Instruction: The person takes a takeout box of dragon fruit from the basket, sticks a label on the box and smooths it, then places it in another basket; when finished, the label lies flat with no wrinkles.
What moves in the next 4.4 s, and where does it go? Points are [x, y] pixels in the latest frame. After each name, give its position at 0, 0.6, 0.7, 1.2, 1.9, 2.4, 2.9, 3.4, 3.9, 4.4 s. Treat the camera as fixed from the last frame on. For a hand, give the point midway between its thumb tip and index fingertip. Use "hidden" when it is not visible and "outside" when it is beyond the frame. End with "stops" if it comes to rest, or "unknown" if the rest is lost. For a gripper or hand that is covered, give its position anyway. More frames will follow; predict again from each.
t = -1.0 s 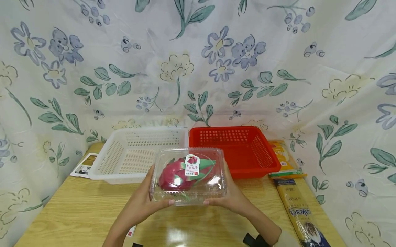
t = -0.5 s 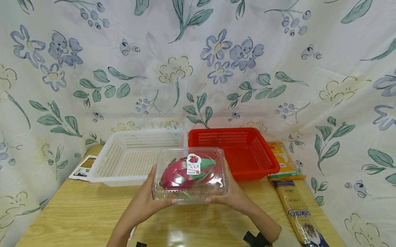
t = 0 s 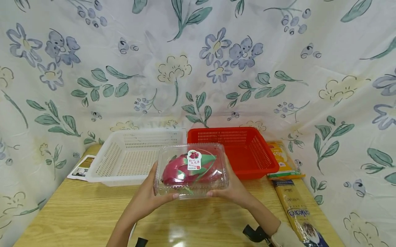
clear plastic box of dragon fruit: [191, 171] [192, 167] [193, 167] [195, 164] [200, 160] [202, 158] [204, 155] [208, 153] [212, 150] [216, 148]
left hand: [166, 175] [165, 171] [165, 171] [166, 170] [170, 166] [173, 163] [175, 161] [176, 165] [186, 170] [193, 168]
right hand: [210, 170] [212, 166] [212, 166] [214, 163] [219, 158] [221, 156] [223, 154] [226, 152] [229, 149] [233, 147]

